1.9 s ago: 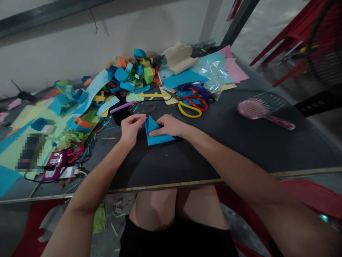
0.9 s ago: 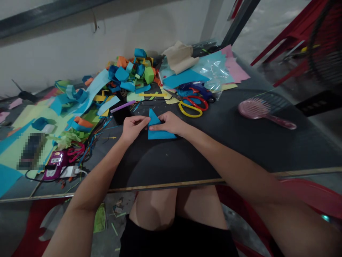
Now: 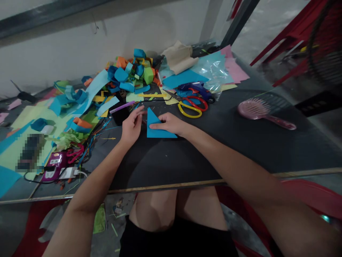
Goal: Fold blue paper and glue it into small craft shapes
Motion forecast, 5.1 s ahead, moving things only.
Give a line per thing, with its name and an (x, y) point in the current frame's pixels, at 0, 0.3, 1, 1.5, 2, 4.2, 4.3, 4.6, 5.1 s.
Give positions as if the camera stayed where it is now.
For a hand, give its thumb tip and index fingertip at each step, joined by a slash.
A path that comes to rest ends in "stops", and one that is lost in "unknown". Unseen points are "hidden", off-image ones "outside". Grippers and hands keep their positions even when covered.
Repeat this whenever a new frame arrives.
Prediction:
blue square origami paper: (157, 128) (157, 131) (152, 119) (135, 106) (133, 105) (161, 124) (160, 124) (150, 122) (145, 119)
left hand: (142, 115)/(146, 110) (149, 125)/(161, 118) (143, 114)/(146, 116) (133, 106)/(134, 122) (138, 111)/(140, 115) (152, 123)/(153, 116) (152, 125)/(152, 113) (140, 113)/(138, 109) (130, 107)/(127, 107)
right hand: (148, 129)/(154, 129) (149, 130)/(154, 130) (152, 134)/(157, 131) (154, 116)/(159, 120) (154, 116)/(154, 112) unknown

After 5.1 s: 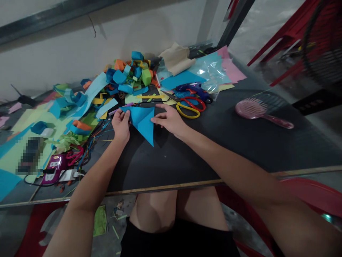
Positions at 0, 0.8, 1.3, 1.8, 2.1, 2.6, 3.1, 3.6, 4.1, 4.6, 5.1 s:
blue square origami paper: (144, 121) (143, 116) (144, 111) (145, 117) (140, 112) (146, 103) (145, 105) (145, 109) (146, 115) stops
left hand: (129, 109)/(126, 109) (125, 109)/(121, 109) (138, 118)/(122, 105) (139, 118)/(135, 110) (127, 119)/(129, 119) (123, 115)/(123, 114) (123, 115)/(123, 112) (134, 121)/(125, 102) (141, 118)/(113, 99) stops
right hand: (150, 119)/(153, 107) (151, 116)/(157, 102) (151, 114)/(154, 104) (149, 119)/(153, 118) (154, 113)/(160, 113) (171, 94)/(170, 101) (168, 97)/(167, 102) (162, 102)/(164, 106) (152, 113)/(156, 101) (158, 106)/(155, 97) (159, 104)/(156, 105)

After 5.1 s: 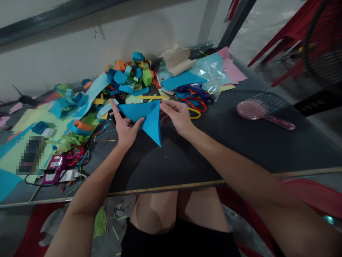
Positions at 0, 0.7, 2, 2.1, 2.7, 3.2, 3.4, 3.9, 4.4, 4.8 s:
blue square origami paper: (146, 116) (147, 117) (144, 121) (144, 121) (143, 123) (144, 125) (144, 125) (143, 123) (144, 122) (143, 118)
left hand: (144, 118)/(115, 98) (143, 118)/(139, 115) (139, 114)/(137, 116) (139, 114)/(137, 116) (125, 107)/(125, 110) (122, 106)/(123, 109) (121, 106)/(120, 107) (116, 104)/(117, 107) (117, 109)/(120, 121) (145, 120)/(142, 122)
right hand: (160, 104)/(157, 105) (158, 106)/(158, 111) (156, 108)/(158, 115) (156, 108)/(158, 115) (154, 113)/(157, 118) (153, 115)/(158, 121) (153, 114)/(157, 120) (154, 113)/(154, 115) (156, 110)/(157, 116) (157, 108)/(158, 114)

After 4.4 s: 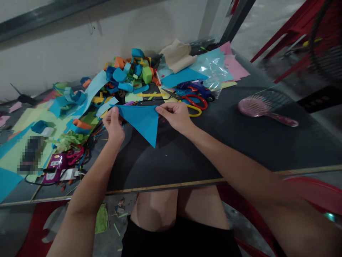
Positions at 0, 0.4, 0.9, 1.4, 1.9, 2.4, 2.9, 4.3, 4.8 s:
left hand: (116, 107)/(119, 119) (144, 118)/(141, 121) (135, 112)/(133, 124) (130, 108)/(130, 117) (125, 105)/(126, 117) (123, 105)/(124, 110) (120, 104)/(121, 106) (118, 103)/(119, 111) (114, 101)/(117, 110)

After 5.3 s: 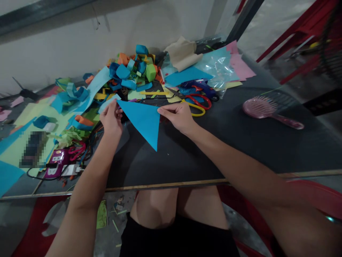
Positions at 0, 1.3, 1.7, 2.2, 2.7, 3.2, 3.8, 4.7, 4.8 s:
blue square origami paper: (144, 119) (153, 96) (154, 96) (148, 111) (148, 106) (142, 99) (139, 98) stops
left hand: (113, 98)/(116, 103) (156, 129)/(154, 131) (152, 123)/(151, 127) (148, 120)/(130, 93) (138, 114)/(142, 112) (139, 111)/(138, 115) (137, 108)/(134, 113) (137, 109)/(135, 114) (137, 108)/(134, 110)
right hand: (157, 109)/(157, 113) (168, 95)/(168, 98) (170, 94)/(170, 98) (161, 103)/(161, 107) (163, 101)/(164, 106) (164, 104)/(162, 97) (161, 107)/(161, 101) (163, 104)/(163, 103) (162, 104)/(163, 103)

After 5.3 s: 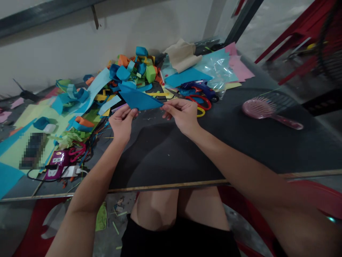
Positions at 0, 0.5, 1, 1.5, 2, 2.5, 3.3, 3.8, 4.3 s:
blue square origami paper: (138, 99) (139, 100) (137, 102) (135, 107) (136, 109) (136, 109) (144, 107) (144, 119) (143, 119)
left hand: (136, 108)/(132, 106) (137, 109)/(132, 108) (145, 113)/(141, 110) (147, 113)/(145, 115) (151, 115)/(148, 116) (149, 114)/(147, 116) (142, 109)/(142, 116) (135, 106)/(135, 109) (130, 104)/(130, 105)
right hand: (162, 105)/(163, 106) (162, 105)/(162, 104) (160, 107)/(161, 110) (156, 110)/(158, 112) (155, 114)/(155, 116) (155, 114)/(155, 110) (151, 117)/(155, 122) (151, 126)/(156, 127) (152, 122)/(155, 123)

